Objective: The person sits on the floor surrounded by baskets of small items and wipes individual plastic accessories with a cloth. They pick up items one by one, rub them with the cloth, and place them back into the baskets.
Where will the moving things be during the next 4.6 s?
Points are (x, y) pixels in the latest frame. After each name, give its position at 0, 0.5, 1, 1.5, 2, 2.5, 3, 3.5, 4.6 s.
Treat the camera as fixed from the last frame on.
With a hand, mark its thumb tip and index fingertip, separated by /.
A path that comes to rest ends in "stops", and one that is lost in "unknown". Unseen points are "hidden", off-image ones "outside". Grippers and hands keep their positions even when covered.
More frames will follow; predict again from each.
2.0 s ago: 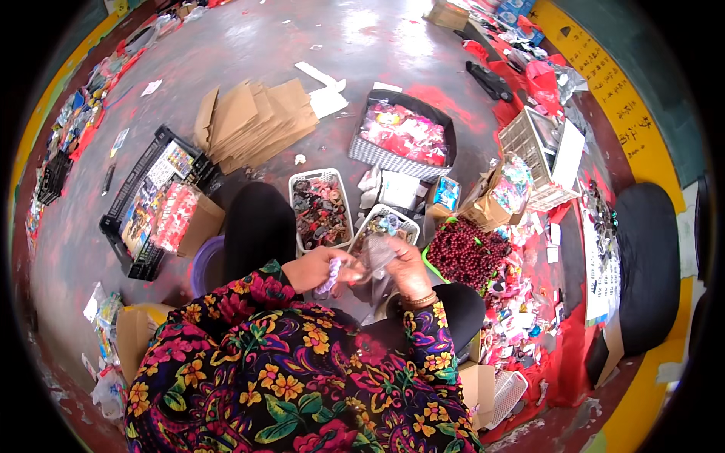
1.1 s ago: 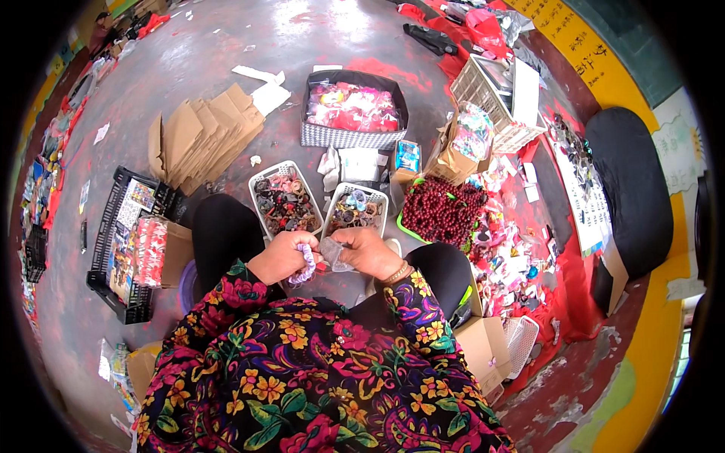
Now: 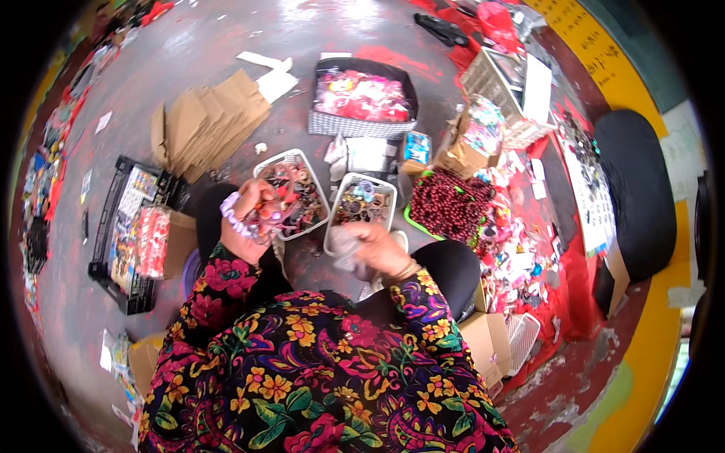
grey cloth: (349, 249) (359, 229) (362, 237) (358, 247) (429, 222) (421, 227) (376, 228) (366, 239) (379, 220)
bunch of beaded hair ties: (266, 215) (323, 238) (338, 239) (323, 230) (351, 242) (358, 247) (347, 233) (357, 231) (326, 252)
lilac braided hair tie: (236, 217) (301, 242) (326, 253) (311, 234) (349, 239) (358, 241) (342, 224) (354, 218) (321, 228)
left hand: (252, 184)/(262, 191) (321, 217)/(327, 221) (346, 243)/(350, 236) (323, 213)/(326, 218) (346, 238)/(351, 236) (360, 240)/(363, 240) (349, 211)/(357, 222) (359, 222)/(359, 220) (332, 211)/(347, 247)
right hand: (345, 247)/(334, 239) (353, 233)/(345, 210) (364, 212)/(357, 214) (372, 208)/(364, 210) (453, 198)/(440, 194) (446, 200)/(432, 195) (388, 220)/(375, 212) (371, 227)/(363, 213) (395, 207)/(380, 200)

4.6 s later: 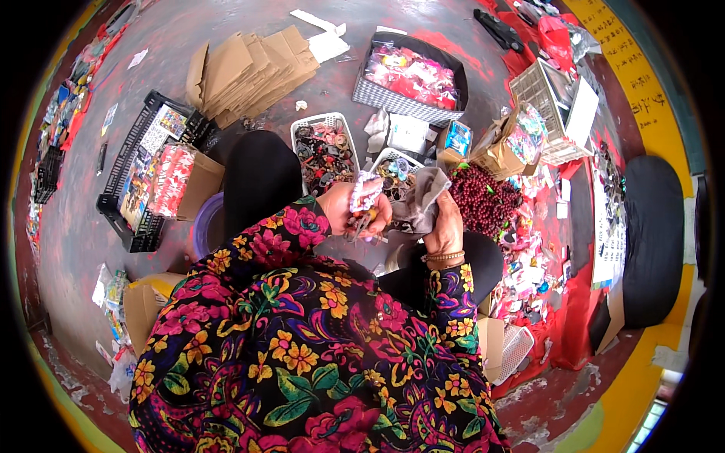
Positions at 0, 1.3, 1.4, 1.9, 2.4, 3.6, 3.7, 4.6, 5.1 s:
grey cloth: (421, 197) (405, 214) (401, 207) (406, 220) (421, 204) (422, 203) (425, 203) (407, 209) (424, 202)
bunch of beaded hair ties: (362, 217) (375, 202) (373, 198) (383, 209) (375, 198) (391, 220) (393, 215) (386, 208) (400, 214)
lilac braided hair tie: (362, 193) (381, 188) (377, 184) (385, 191) (376, 173) (408, 188) (409, 187) hidden hidden
left hand: (378, 177)/(385, 217) (369, 178)/(383, 189) (365, 175)/(380, 186) (383, 180)/(398, 194) (378, 179)/(385, 178) (401, 194)/(403, 198) (405, 195)/(406, 199) (392, 186)/(396, 188) (403, 204)/(406, 205)
right hand: (441, 188)/(426, 178) (419, 192)/(412, 185) (408, 195)/(402, 193) (423, 186)/(415, 181) (437, 186)/(428, 180) (410, 201)/(414, 196) (414, 201)/(417, 196) (420, 192)/(417, 186) (419, 194)/(415, 187)

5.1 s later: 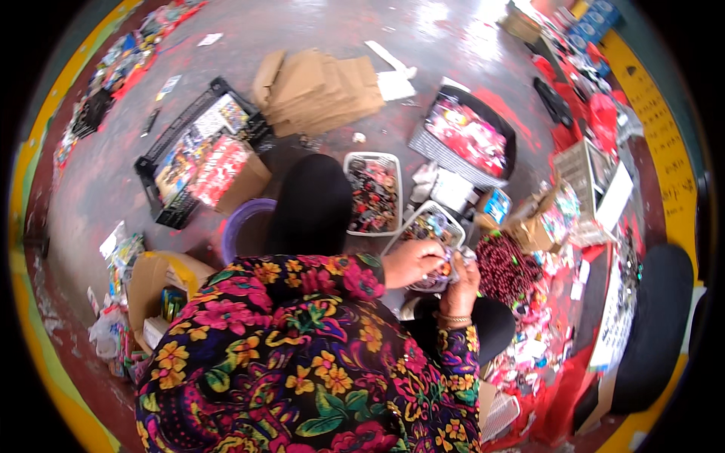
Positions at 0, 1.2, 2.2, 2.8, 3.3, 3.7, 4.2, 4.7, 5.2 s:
grey cloth: (459, 263) (453, 266) (446, 259) (469, 277) (478, 282) (475, 279) (459, 277) (432, 271) (438, 278)
bunch of beaded hair ties: (436, 270) (418, 258) (413, 253) (409, 242) (412, 252) (421, 263) (424, 268) (414, 267) (416, 269)
lilac braided hair tie: hidden (434, 242) (430, 234) (424, 225) hidden hidden hidden hidden hidden
hair tie with yellow disc: hidden (432, 252) (428, 247) (422, 238) (422, 244) (422, 249) (440, 261) stops
left hand: (441, 261)/(443, 263) (426, 243)/(429, 246) (420, 240)/(425, 237) (418, 231)/(421, 228) (424, 238)/(427, 239) (419, 250)/(434, 248) (430, 256)/(438, 252) (428, 258)/(425, 253) (429, 262)/(428, 255)
right hand: (456, 255)/(454, 248) (467, 255)/(466, 247) (446, 257)/(454, 243) (519, 266)/(515, 263) (518, 273)/(516, 269) (500, 263)/(499, 258) (479, 270)/(477, 263) (433, 269)/(433, 262) (457, 258)/(448, 255)

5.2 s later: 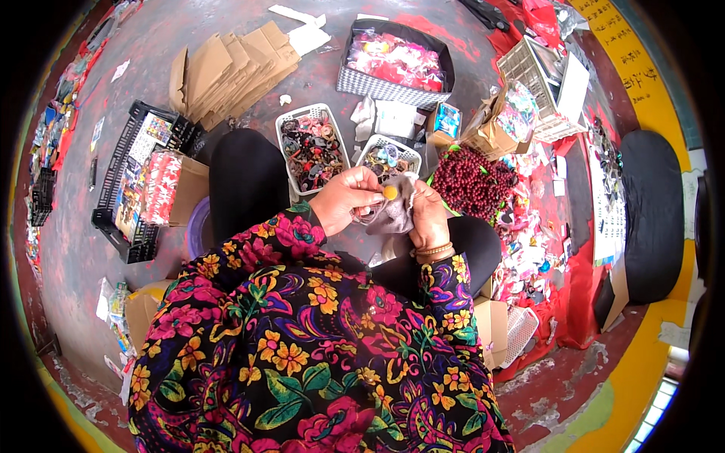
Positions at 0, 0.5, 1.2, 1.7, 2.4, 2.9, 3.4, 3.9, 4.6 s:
grey cloth: (395, 211) (393, 207) (389, 206) (395, 208) (405, 209) (424, 207) (423, 207) (394, 203) (410, 203)
bunch of beaded hair ties: (366, 208) (368, 212) (366, 206) (366, 205) (367, 217) (362, 200) (384, 193) (376, 194) (395, 184)
left hand: (378, 197)/(374, 189) (381, 204)/(384, 195) (379, 195)/(377, 189) (374, 195)/(372, 187) (380, 200)/(386, 210) (366, 179)/(374, 192) (381, 169)/(395, 168) (381, 193)/(398, 162) (373, 151)/(397, 164)
right hand: (409, 184)/(398, 183) (398, 191)/(395, 189) (393, 192)/(392, 184) (412, 182)/(405, 173) (418, 178)/(411, 179) (460, 176)/(450, 174) (461, 179)/(451, 175) (401, 195)/(404, 177) (428, 182)/(430, 171)

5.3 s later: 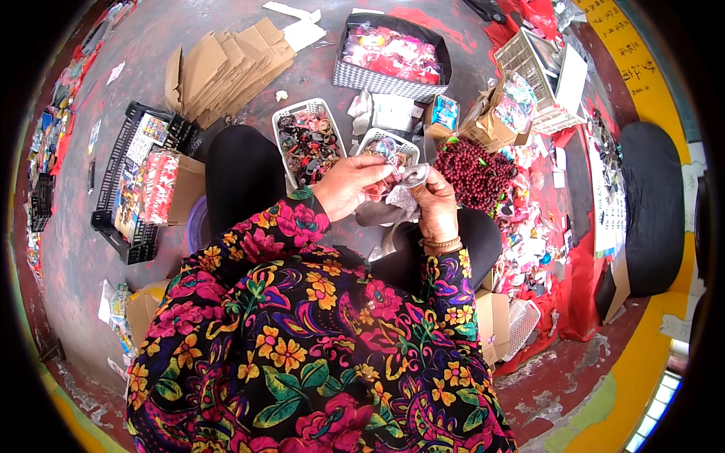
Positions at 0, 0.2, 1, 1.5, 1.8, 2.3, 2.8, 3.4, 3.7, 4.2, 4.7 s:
grey cloth: (399, 198) (398, 197) (400, 197) (409, 193) (394, 196) (396, 201) (400, 206) (439, 202) (428, 203) (425, 194) (399, 193)
bunch of beaded hair ties: (379, 185) (379, 187) (387, 194) (377, 175) (378, 181) (373, 175) (386, 197) (354, 188) (373, 182) (358, 154) (382, 168)
left hand: (387, 168)/(396, 169) (387, 170)/(394, 171) (393, 199)/(396, 194) (383, 170)/(386, 160) (383, 171)/(388, 166) (376, 167)/(378, 164) (393, 192)/(393, 193) (353, 171)/(354, 178) (373, 148)/(378, 163) (345, 117)/(362, 142) (373, 134)/(387, 151)
right hand: (409, 182)/(407, 169) (410, 183)/(407, 170) (408, 174)/(400, 173) (413, 175)/(414, 160) (404, 181)/(407, 173) (417, 171)/(411, 162) (415, 173)/(401, 177) (485, 174)/(472, 171) (479, 173)/(466, 169) (456, 168)/(439, 164) (406, 176)/(411, 161)

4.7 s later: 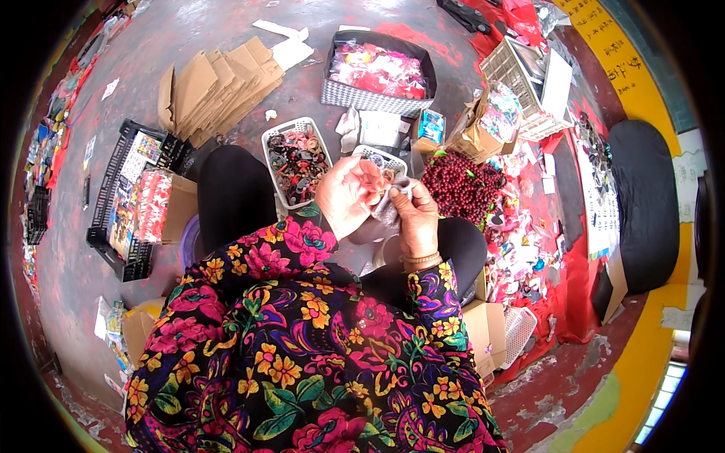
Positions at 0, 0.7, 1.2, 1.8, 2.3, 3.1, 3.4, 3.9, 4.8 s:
grey cloth: (385, 211) (401, 212) (393, 208) (398, 208) (380, 220) (396, 211) (399, 208) (398, 210) (395, 216)
bunch of beaded hair ties: (367, 187) (387, 203) (380, 185) (383, 189) (381, 197) (382, 204) (386, 205) (381, 194) (385, 199)
left hand: (357, 154)/(371, 170) (390, 208)/(395, 207) (385, 197)/(381, 194) (388, 203)/(386, 199) (385, 206)/(386, 198) (386, 209)/(385, 205) (387, 211)/(387, 207) (380, 198)/(382, 196) (378, 196)/(386, 200)
right hand: (391, 194)/(396, 178) (413, 190)/(414, 182) (398, 191)/(392, 184) (411, 188)/(401, 182) (392, 199)/(391, 186) (399, 192)/(397, 185) (407, 191)/(407, 181) (424, 186)/(424, 176) (409, 192)/(406, 181)

